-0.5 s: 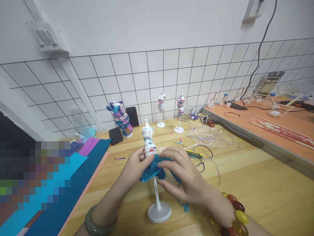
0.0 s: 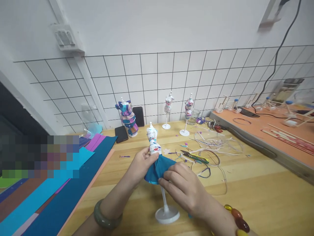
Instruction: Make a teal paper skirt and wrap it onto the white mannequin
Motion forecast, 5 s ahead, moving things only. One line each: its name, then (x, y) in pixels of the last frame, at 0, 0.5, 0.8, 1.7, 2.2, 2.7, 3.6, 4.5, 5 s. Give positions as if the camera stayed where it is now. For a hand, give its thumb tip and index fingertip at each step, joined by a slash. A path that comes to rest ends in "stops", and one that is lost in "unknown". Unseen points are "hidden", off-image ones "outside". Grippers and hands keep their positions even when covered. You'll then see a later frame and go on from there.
white paint-flecked mannequin: (155, 150) (155, 150) (156, 150) (168, 160) (170, 156) (169, 154) (168, 151) stops
teal paper skirt: (158, 168) (158, 169) (160, 172) (176, 188) (177, 185) (175, 182) (174, 179) (172, 174) (172, 174)
left hand: (161, 152)/(162, 153) (160, 153)/(161, 151) (161, 154)/(162, 151) (170, 170)/(174, 156) (171, 166)/(174, 151) (170, 164)/(169, 146) (169, 161)/(166, 144) stops
right hand: (166, 185)/(160, 184) (162, 186)/(159, 188) (170, 179)/(165, 169) (176, 173)/(178, 178) (173, 167)/(177, 173) (173, 168)/(174, 172) (174, 169)/(170, 169) (173, 163)/(171, 163) (173, 162)/(172, 163)

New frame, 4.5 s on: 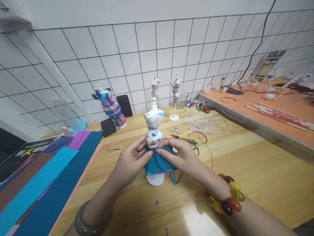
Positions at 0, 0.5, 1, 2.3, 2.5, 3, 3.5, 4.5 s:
white paint-flecked mannequin: (154, 139) (154, 139) (153, 139) (150, 138) (150, 138) (151, 139) (152, 140) (142, 138)
teal paper skirt: (159, 163) (159, 163) (158, 164) (154, 162) (153, 162) (155, 163) (155, 163) (144, 159)
left hand: (154, 151)/(153, 133) (154, 151)/(152, 133) (156, 151)/(152, 133) (150, 148)/(146, 131) (150, 148)/(146, 130) (152, 149)/(149, 131) (154, 150)/(150, 133) (146, 144)/(142, 135)
right hand: (159, 151)/(158, 151) (159, 150)/(159, 151) (159, 151)/(158, 151) (157, 153)/(158, 155) (157, 153)/(156, 155) (157, 152)/(155, 152) (158, 150)/(158, 151) (155, 163)/(149, 164)

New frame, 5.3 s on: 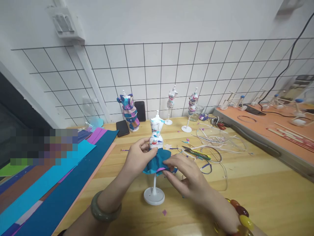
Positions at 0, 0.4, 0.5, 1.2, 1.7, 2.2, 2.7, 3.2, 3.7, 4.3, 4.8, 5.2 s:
teal paper skirt: (158, 161) (161, 161) (160, 161) (158, 158) (161, 160) (159, 162) (159, 161) (158, 162) (160, 160) (163, 163) (165, 163) (165, 165)
left hand: (160, 148)/(157, 139) (159, 149)/(157, 140) (159, 150)/(158, 140) (157, 145)/(153, 137) (159, 149)/(157, 139) (159, 149)/(157, 140) (158, 150)/(159, 139) (157, 149)/(158, 138) (157, 149)/(157, 138) (161, 151)/(161, 141) (163, 152)/(162, 142) (164, 152)/(163, 143)
right hand: (167, 172)/(164, 166) (163, 175)/(164, 175) (162, 175)/(163, 175) (170, 167)/(165, 162) (166, 174)/(160, 175) (163, 176)/(158, 176) (163, 173)/(158, 174) (169, 171)/(163, 174) (165, 175)/(159, 177) (165, 181)/(156, 179) (165, 183)/(156, 180) (168, 186)/(162, 183)

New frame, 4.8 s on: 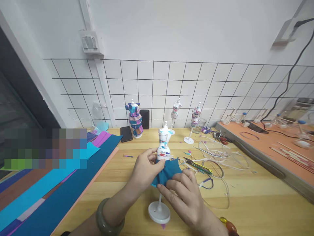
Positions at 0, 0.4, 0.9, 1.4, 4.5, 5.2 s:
white paint-flecked mannequin: (163, 153) (164, 154) (172, 161) (174, 160) hidden (183, 155)
teal paper skirt: (168, 172) (167, 173) (174, 186) (175, 186) hidden (179, 175)
left hand: (166, 161)/(165, 150) (167, 161)/(167, 152) (174, 169)/(169, 151) (174, 165)/(176, 152) (167, 163)/(173, 157) (167, 158)/(167, 152)
right hand: (167, 191)/(159, 187) (170, 194)/(165, 190) (181, 159)/(175, 154) (174, 167)/(169, 161) unknown

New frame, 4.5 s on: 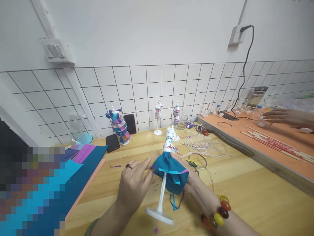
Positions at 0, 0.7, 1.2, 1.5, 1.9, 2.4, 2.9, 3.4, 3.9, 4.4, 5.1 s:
white paint-flecked mannequin: hidden (165, 156) (157, 162) (157, 162) (154, 160) (150, 159) (148, 157) (139, 152) (140, 152) (130, 147) (134, 148)
teal paper skirt: hidden (163, 176) (160, 186) (160, 186) (159, 184) (155, 181) (157, 175) (151, 165) (155, 163) (145, 155) (148, 157)
yellow-handled thread snips: (192, 163) (192, 163) (192, 163) (192, 163) (192, 163) (192, 163) (192, 163) (192, 163) (192, 163) (175, 159) (177, 159)
left hand: (150, 168)/(154, 160) (150, 162)/(152, 156) (159, 171)/(157, 163) (157, 171)/(157, 164) (155, 169)/(155, 161) (153, 168)/(153, 161) (151, 164)/(149, 157) (145, 157)/(142, 154) (145, 158)/(144, 155) (137, 152)/(133, 149) (140, 154)/(137, 147)

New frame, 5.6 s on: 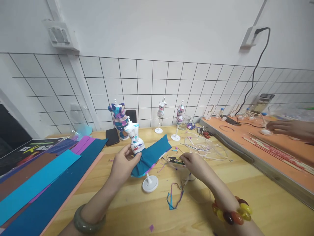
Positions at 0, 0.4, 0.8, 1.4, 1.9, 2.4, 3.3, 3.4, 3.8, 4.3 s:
white paint-flecked mannequin: (137, 146) (132, 142) (134, 143) (134, 147) stops
teal paper skirt: (151, 155) (147, 150) (144, 152) (147, 157) (142, 158) stops
yellow-handled thread snips: (176, 161) (174, 160) (169, 162) (164, 170) (168, 170) (166, 171) (162, 165) (162, 165) (166, 160) (175, 147)
thin purple and white scrap strip: (164, 159) (160, 158) (156, 163) (147, 185) hidden hidden (160, 203) (158, 206) (155, 206) (157, 209)
left hand: (143, 152)/(140, 145) (138, 148)/(134, 139) (136, 150)/(131, 136) (139, 152)/(132, 135) (158, 174)/(160, 167) (154, 174)/(155, 179) (156, 183)/(159, 187) (157, 184)/(159, 185) (161, 185)/(161, 184) (165, 182)/(167, 179)
right hand: (182, 157)/(183, 166) (179, 156)/(179, 164) (174, 158)/(173, 165) (167, 163)/(164, 167) (168, 164)/(164, 166) (169, 165)/(164, 168) (170, 164)/(161, 154) (171, 165)/(161, 153) (173, 161)/(166, 150) (177, 148)/(172, 156)

